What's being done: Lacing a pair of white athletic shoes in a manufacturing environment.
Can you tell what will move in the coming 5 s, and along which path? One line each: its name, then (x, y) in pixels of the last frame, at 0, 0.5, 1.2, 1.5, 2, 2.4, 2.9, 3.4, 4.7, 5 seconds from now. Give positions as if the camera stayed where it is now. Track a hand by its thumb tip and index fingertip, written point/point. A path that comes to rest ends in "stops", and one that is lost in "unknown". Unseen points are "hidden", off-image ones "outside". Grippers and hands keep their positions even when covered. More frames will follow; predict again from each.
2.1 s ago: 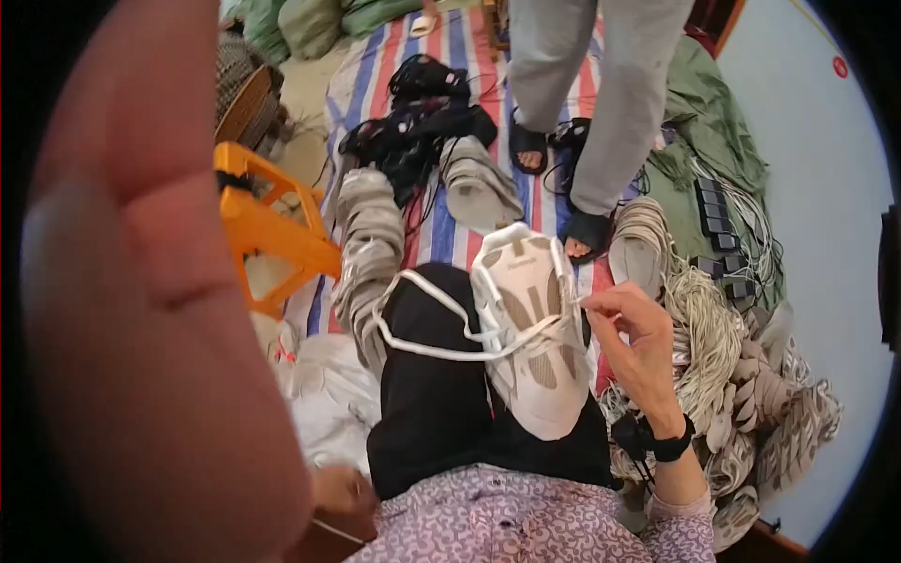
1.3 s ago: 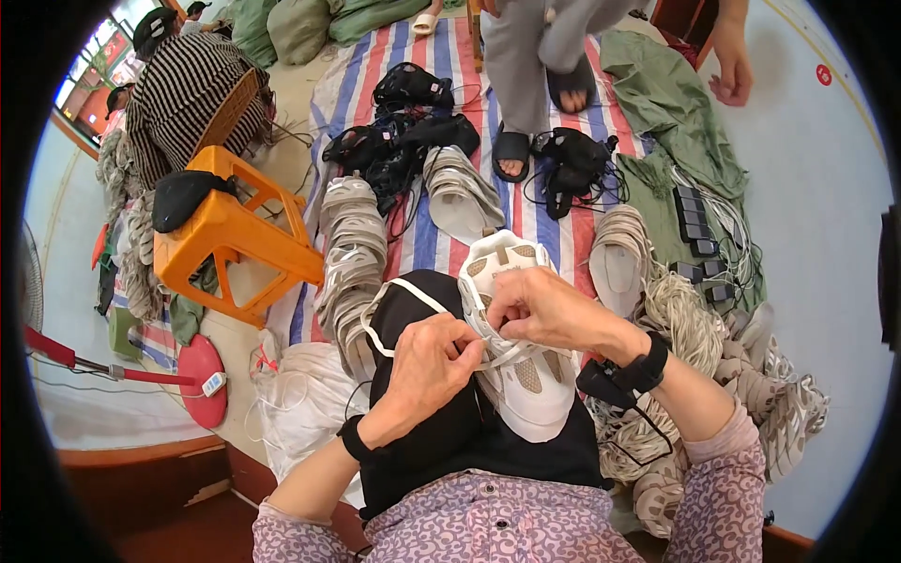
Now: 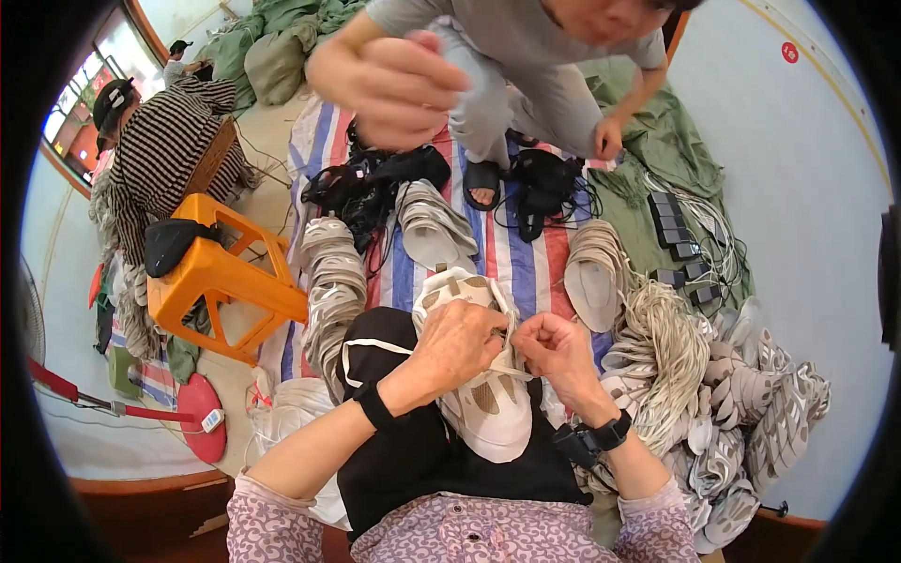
white flat shoelace: (498, 366) (504, 361) (471, 356) (470, 355) (472, 356) (482, 352) (488, 353) (475, 354) stops
left hand: (494, 333)/(501, 326) (493, 331)/(491, 330) (302, 326)/(302, 327) (306, 334)/(306, 334) (296, 333)/(294, 333) (208, 345)/(208, 345) (118, 378)/(115, 382) (407, 409)/(421, 390) (447, 343)/(449, 323) (447, 339)/(445, 330)
right hand: (516, 339)/(517, 337) (536, 311)/(538, 306) (503, 373)/(495, 354) (506, 366)/(502, 355) (498, 359)/(504, 351) (515, 336)/(529, 346) (508, 341)/(512, 338) (505, 330)/(509, 323) (591, 219)/(588, 204) (510, 361)/(495, 343)

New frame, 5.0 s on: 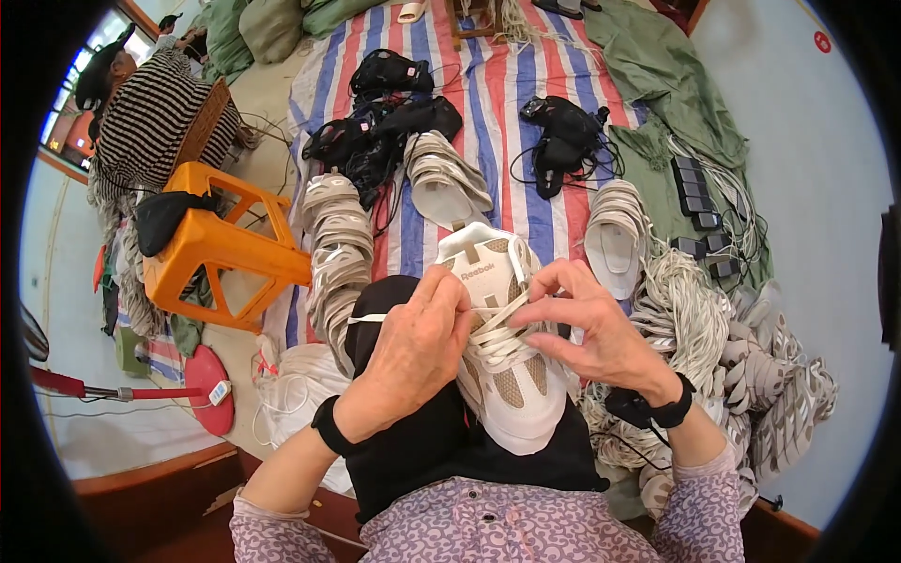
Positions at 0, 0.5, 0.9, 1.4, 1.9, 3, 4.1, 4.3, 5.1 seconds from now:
white and beige Reebok shoe upper: (504, 338) (498, 337) (494, 338) (497, 337) (498, 332) (494, 335) (495, 352) (493, 347) (499, 356)
white flat shoelace: (500, 334) (495, 333) (489, 333) (494, 327) (495, 325) (494, 333) (460, 344) stops
left hand: (464, 316)/(462, 307) (456, 321)/(448, 313) (435, 329)/(425, 318) (355, 351)/(363, 363) (131, 393)/(132, 376) (300, 332)/(323, 317) (426, 337)/(436, 344) (430, 338)/(437, 344) (452, 339)/(438, 349)
right hand: (535, 344)/(520, 325) (528, 325)/(533, 312) (516, 307)/(520, 300) (545, 294)/(546, 283) (662, 217)/(653, 216) (612, 277)/(605, 274) (473, 337)/(481, 328) (492, 335)/(501, 330) (468, 334)/(463, 327)

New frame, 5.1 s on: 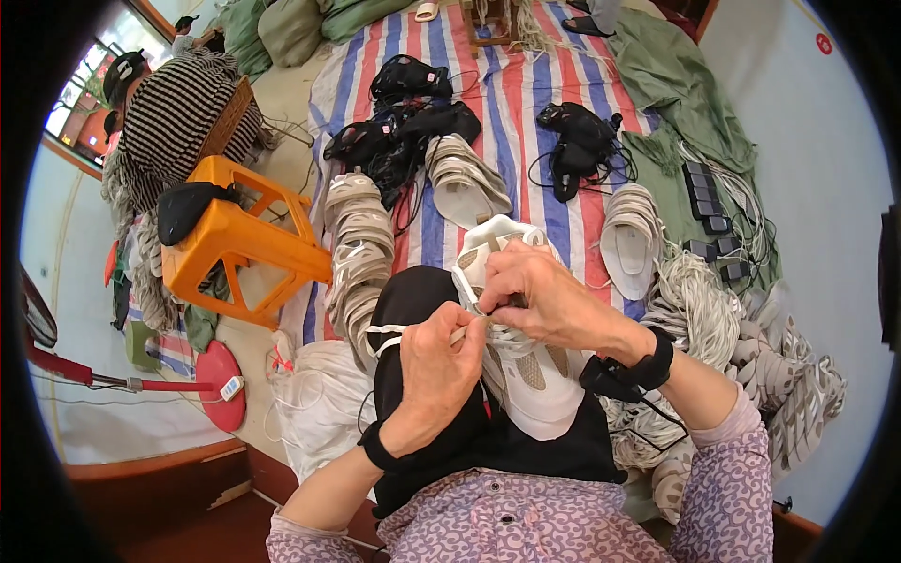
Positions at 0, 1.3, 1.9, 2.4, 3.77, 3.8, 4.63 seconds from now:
white and beige Reebok shoe upper: (524, 342) (524, 343) (529, 336) (526, 321) (518, 323) (520, 323) (523, 316)
white flat shoelace: (494, 331) (530, 327) (536, 311) (506, 322) (512, 313) (518, 312) (525, 311)
left hand: (480, 322)/(466, 333) (525, 291)/(528, 277) (520, 286)/(519, 281) (247, 255)/(246, 258) (437, 326)/(451, 283) (481, 330)/(494, 284) (478, 320)/(486, 307)
right hand: (496, 318)/(492, 310) (546, 299)/(553, 298) (666, 236)/(666, 245) (606, 286)/(607, 267) (545, 287)/(546, 281) (546, 287)/(549, 281) (714, 144)/(711, 131)

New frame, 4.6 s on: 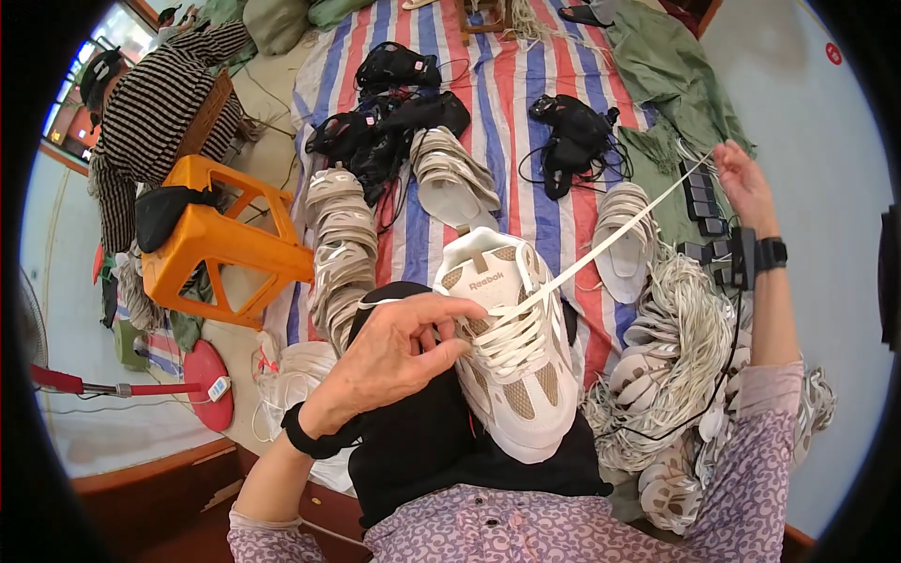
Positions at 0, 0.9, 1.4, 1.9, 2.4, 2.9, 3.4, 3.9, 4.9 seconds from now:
left hand: (460, 349)/(468, 334) (482, 356)/(487, 343) (490, 369)/(490, 357) (490, 366)/(483, 356) (483, 360)/(476, 351) (484, 351)/(475, 354) (474, 359)/(464, 364) (454, 339)/(454, 334) (444, 314)/(435, 315)
right hand: (719, 152)/(716, 136) (534, 335)/(531, 321) (539, 347)/(533, 338) (536, 354)/(538, 344) (542, 343)/(549, 333) (535, 342)/(542, 333) (535, 347)/(532, 336) (531, 327)/(530, 323) (543, 319)/(541, 309)

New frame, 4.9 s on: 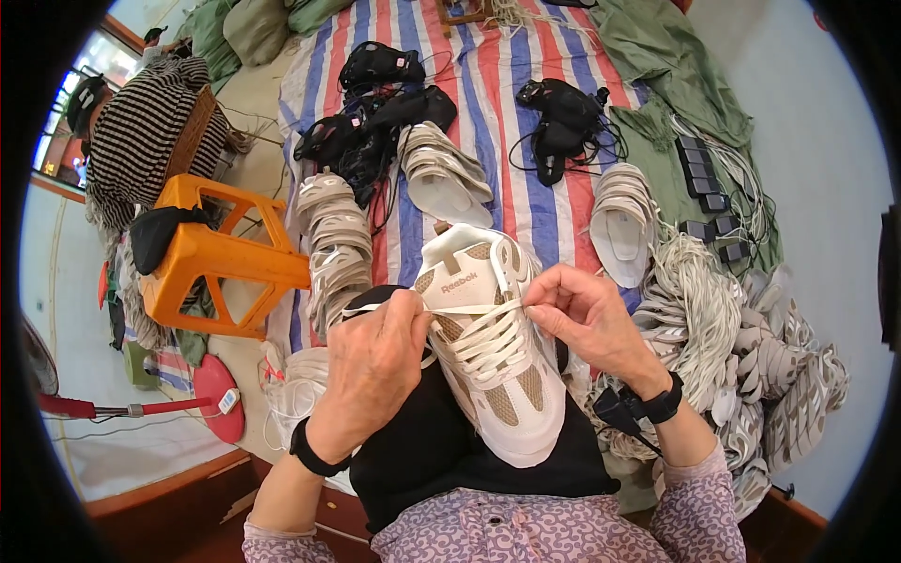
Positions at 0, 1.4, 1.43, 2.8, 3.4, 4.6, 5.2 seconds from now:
white flat shoelace: (489, 332) (502, 326) (505, 324) (487, 351) (513, 310) (486, 333) (471, 340)
left hand: (426, 316)/(415, 317) (473, 333)/(477, 310) (476, 333)/(480, 312) (96, 322)/(97, 292) (133, 397)/(133, 386) (257, 372)/(256, 357) (296, 368)/(299, 356)
right hand: (532, 314)/(530, 303) (714, 188)/(688, 164) (724, 191)/(702, 167) (590, 285)/(583, 281) (606, 291)/(603, 285) (514, 321)/(497, 308) (501, 337)/(476, 315)

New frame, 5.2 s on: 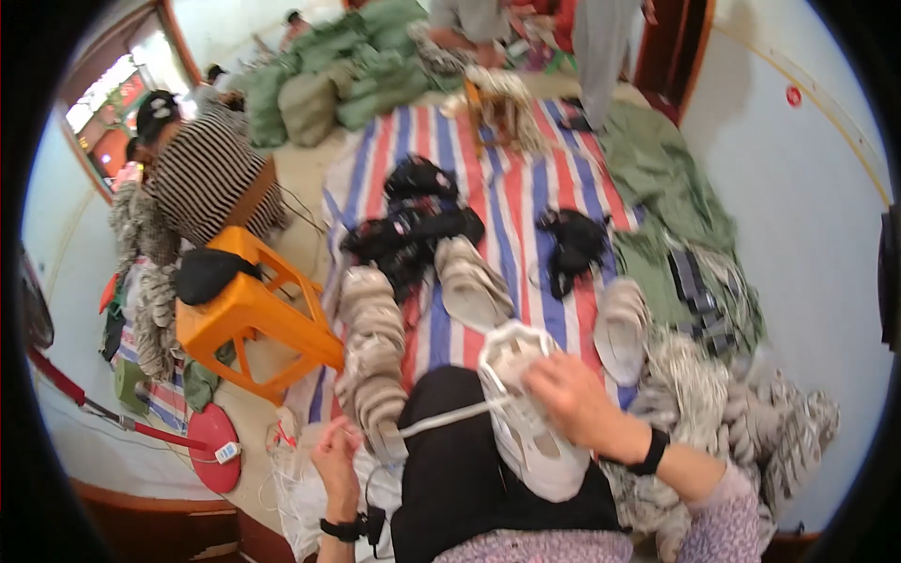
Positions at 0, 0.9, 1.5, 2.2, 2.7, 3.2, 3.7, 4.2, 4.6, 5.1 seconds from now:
white flat shoelace: (511, 408) (531, 408) stops
left hand: (340, 428)/(344, 418) (499, 442)/(510, 458) (454, 410)/(459, 389) (498, 403)/(507, 406) (493, 402)/(503, 401) (488, 404)/(498, 403) (481, 395)/(489, 388) (507, 394)/(499, 408) (514, 389)/(503, 398) (503, 394)/(495, 400)
right hand: (541, 399)/(525, 382) (506, 517)/(479, 498) (480, 512)/(472, 491) (555, 374)/(548, 360) (550, 393)/(551, 386) (548, 372)/(547, 367) (517, 457)/(523, 445) (524, 467)/(527, 458) stops

